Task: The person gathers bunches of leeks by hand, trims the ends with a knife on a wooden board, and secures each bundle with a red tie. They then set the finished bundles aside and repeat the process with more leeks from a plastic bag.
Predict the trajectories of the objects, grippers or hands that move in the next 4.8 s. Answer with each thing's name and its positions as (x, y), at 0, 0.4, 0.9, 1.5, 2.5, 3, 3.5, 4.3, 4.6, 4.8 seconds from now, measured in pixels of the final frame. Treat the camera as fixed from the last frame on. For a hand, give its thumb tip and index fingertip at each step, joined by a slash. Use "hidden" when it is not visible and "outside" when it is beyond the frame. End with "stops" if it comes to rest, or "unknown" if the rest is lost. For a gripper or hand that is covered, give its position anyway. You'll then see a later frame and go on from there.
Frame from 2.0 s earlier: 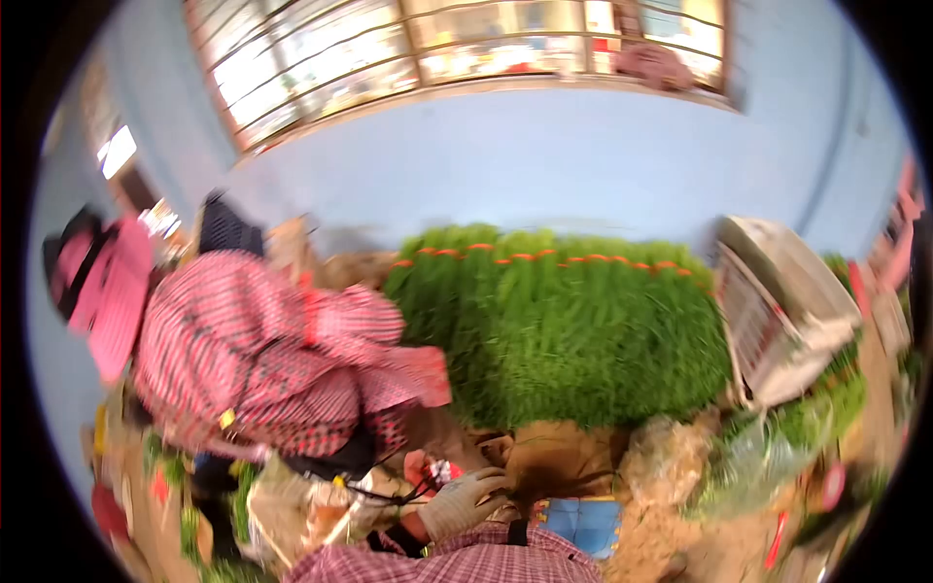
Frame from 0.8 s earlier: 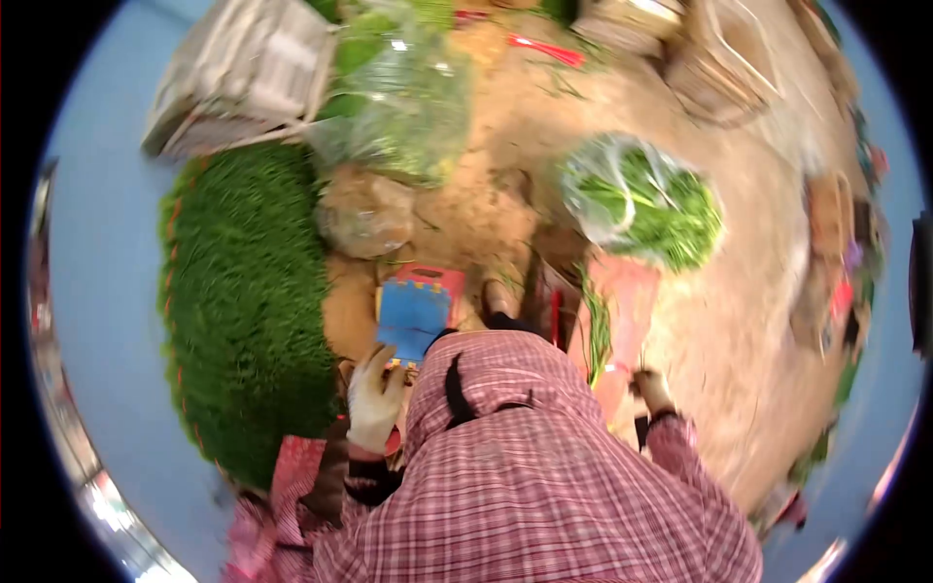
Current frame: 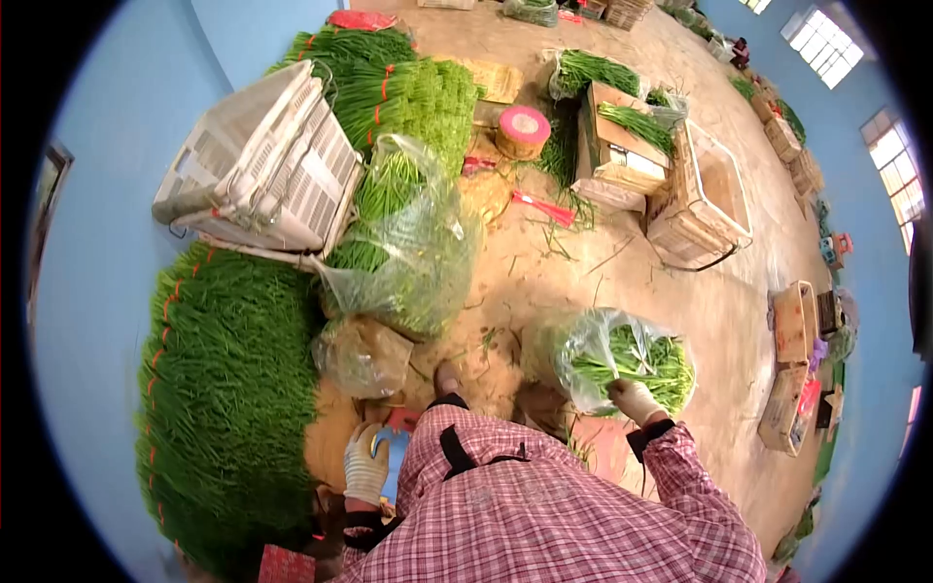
left hand: (384, 441)/(379, 427) (363, 379)/(360, 369) (377, 333)/(372, 323) (446, 299)/(438, 301) (503, 286)/(502, 294) (586, 276)/(583, 284) (641, 265)/(637, 271) (624, 304)/(621, 315) (587, 308)/(581, 315) (560, 286)/(553, 297)
right hand: (609, 390)/(607, 387) (572, 389)/(572, 388) (577, 384)/(569, 380) (643, 244)/(642, 244) (586, 144)/(583, 148) (621, 157)/(619, 160) (561, 158)/(561, 160) (535, 170)/(537, 173) (533, 165)/(535, 169) (532, 160)/(535, 164)

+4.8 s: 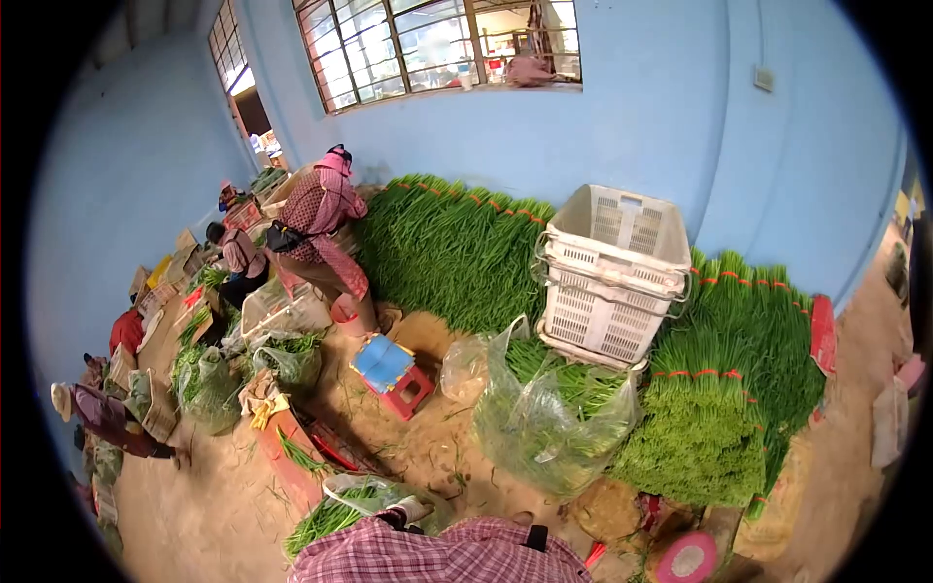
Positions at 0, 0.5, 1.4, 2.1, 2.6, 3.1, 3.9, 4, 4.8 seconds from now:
left hand: (434, 506)/(433, 503) (450, 516)/(449, 512) (514, 451)/(514, 454) (549, 442)/(551, 446) (618, 458)/(618, 456) (703, 468)/(697, 466) (782, 581)/(778, 581) outside outside
right hand: (588, 532)/(585, 537) (616, 545)/(611, 551) outside outside outside outside outside unknown

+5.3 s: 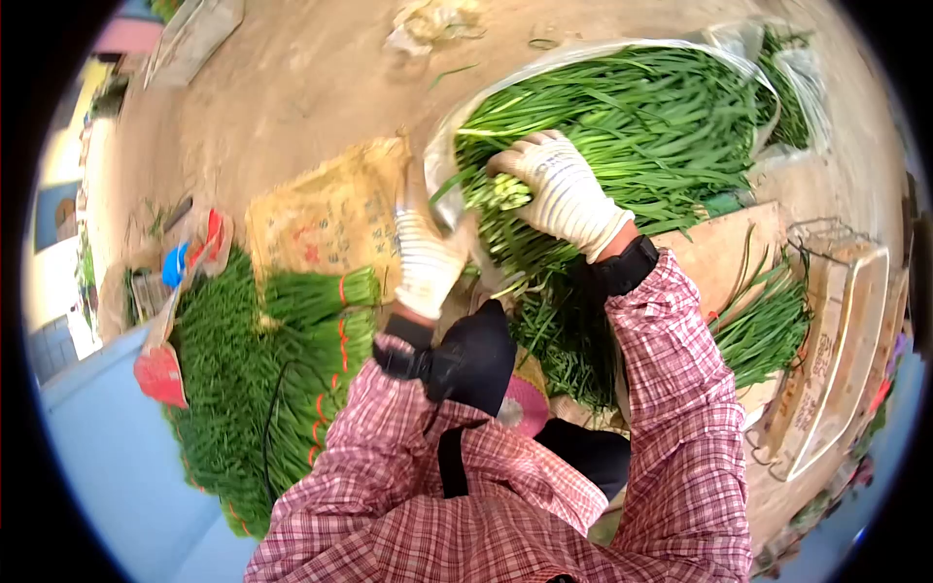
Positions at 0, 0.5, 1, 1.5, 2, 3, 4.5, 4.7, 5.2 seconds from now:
bunch of green leeks: (536, 175) (580, 190) (624, 246) (614, 253) (803, 513) (539, 398) (527, 391) (521, 392) (524, 402)
left hand: (481, 215)/(437, 159) (547, 221)/(534, 152) (570, 231)/(531, 141) (591, 235)/(567, 142) (667, 312)/(687, 201) (486, 442)/(519, 386) (472, 400)/(525, 370) (474, 391)/(530, 374) (489, 388)/(538, 396)
right hand: (516, 198)/(491, 165) (537, 222)/(523, 185) (605, 206)/(627, 158) (607, 211)/(621, 171) unknown

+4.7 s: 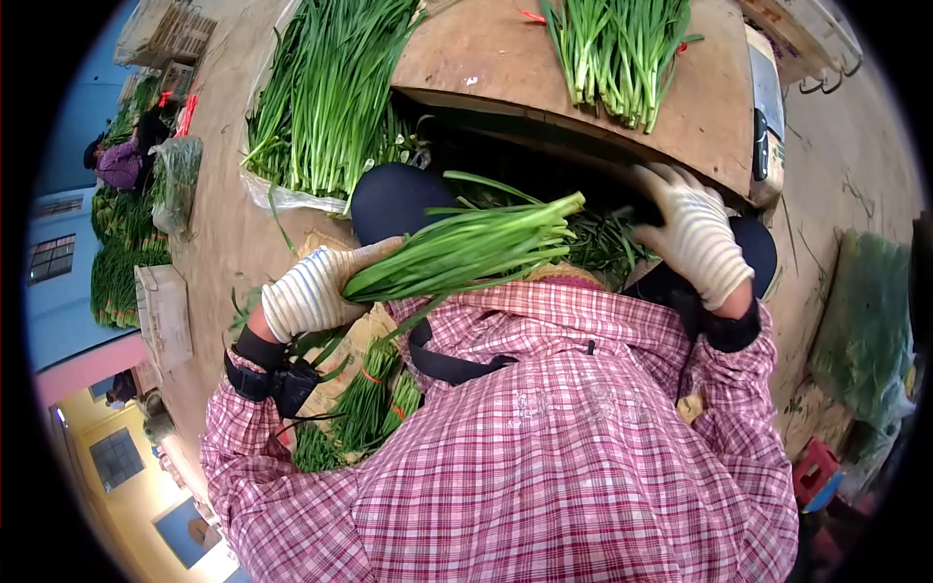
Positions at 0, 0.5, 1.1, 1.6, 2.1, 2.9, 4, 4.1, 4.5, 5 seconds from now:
bunch of green leeks: (430, 262) (425, 262) (433, 262) (441, 267) (432, 251) (431, 231) (428, 244) (435, 243) (424, 255) (413, 265)
left hand: (374, 303)/(402, 231) (370, 282)/(406, 233) (363, 268)/(412, 242) (366, 271)/(416, 248) (353, 262)/(402, 231) (407, 308)/(412, 261) (407, 315)/(420, 269) (414, 319)/(423, 270) (392, 331)/(397, 275) (376, 353)/(388, 287)
right hand: (636, 219)/(637, 167) (640, 158)/(636, 151) (516, 203)/(519, 188) (552, 210)/(552, 214) (593, 187)/(584, 186) (538, 169)/(537, 178) (518, 169)/(525, 165) (514, 166)/(514, 176) (567, 129)/(568, 116) (522, 139)/(516, 124)

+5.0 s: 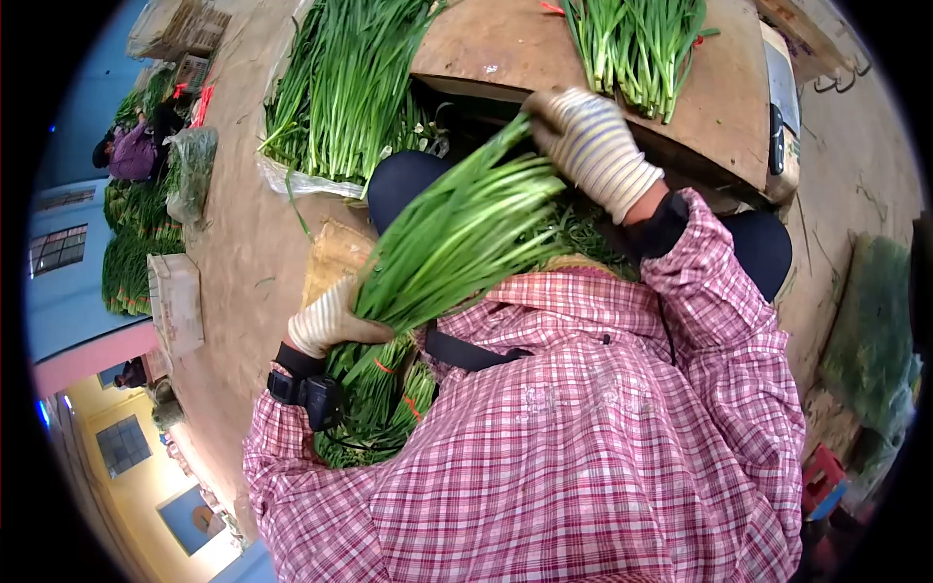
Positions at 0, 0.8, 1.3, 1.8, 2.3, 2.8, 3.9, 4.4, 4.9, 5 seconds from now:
bunch of green leeks: (430, 251) (419, 215) (415, 212) (427, 205) (457, 224) (435, 246) (422, 244) (420, 228) (424, 191) (415, 160)
left hand: (390, 338)/(404, 272) (387, 299)/(393, 243) (387, 295)/(394, 243) (398, 301)/(404, 248) (409, 308)/(419, 262) (404, 316)/(416, 274) (379, 319)/(393, 270) (374, 313)/(387, 263) (409, 285)/(431, 239) (409, 258)/(440, 216)
right hand: (542, 126)/(536, 111) (548, 178)/(529, 166) (563, 155)/(559, 170) (547, 78)/(527, 66) (538, 103)/(510, 79) (527, 127)/(496, 96) (497, 101)/(488, 96) (524, 87)/(504, 70) (540, 58)/(477, 48) outside

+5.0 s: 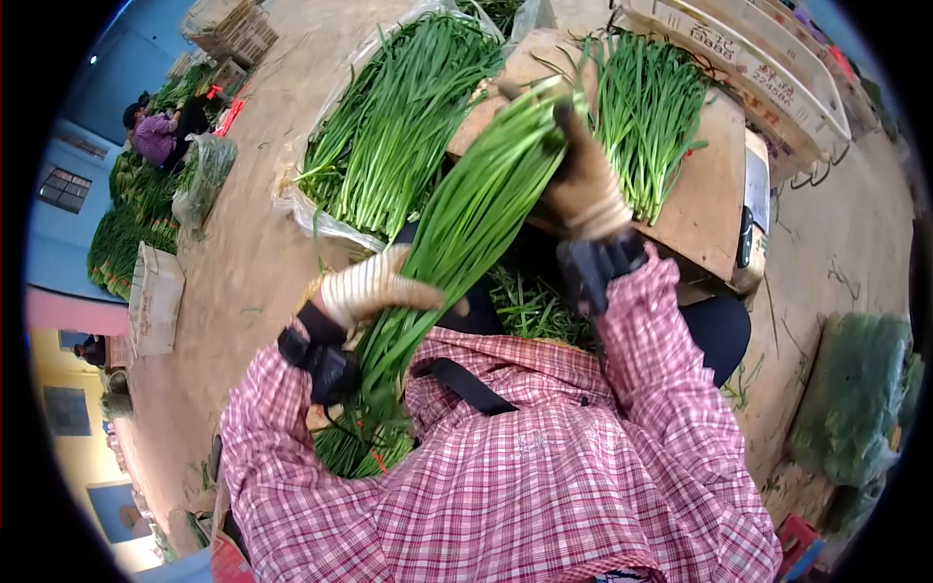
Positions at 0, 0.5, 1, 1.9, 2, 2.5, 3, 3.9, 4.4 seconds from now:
bunch of green leeks: (464, 226) outside (542, 187) (567, 36) (580, 29) (541, 36) (626, 121) (638, 123) (638, 123)
left hand: (444, 302)/(468, 275) outside (512, 220)/(549, 216) (580, 121)/(569, 65) (579, 122)/(568, 75) (586, 76)/(593, 68) (646, 106)/(618, 108) (667, 146)/(659, 89) (662, 161)/(661, 114)

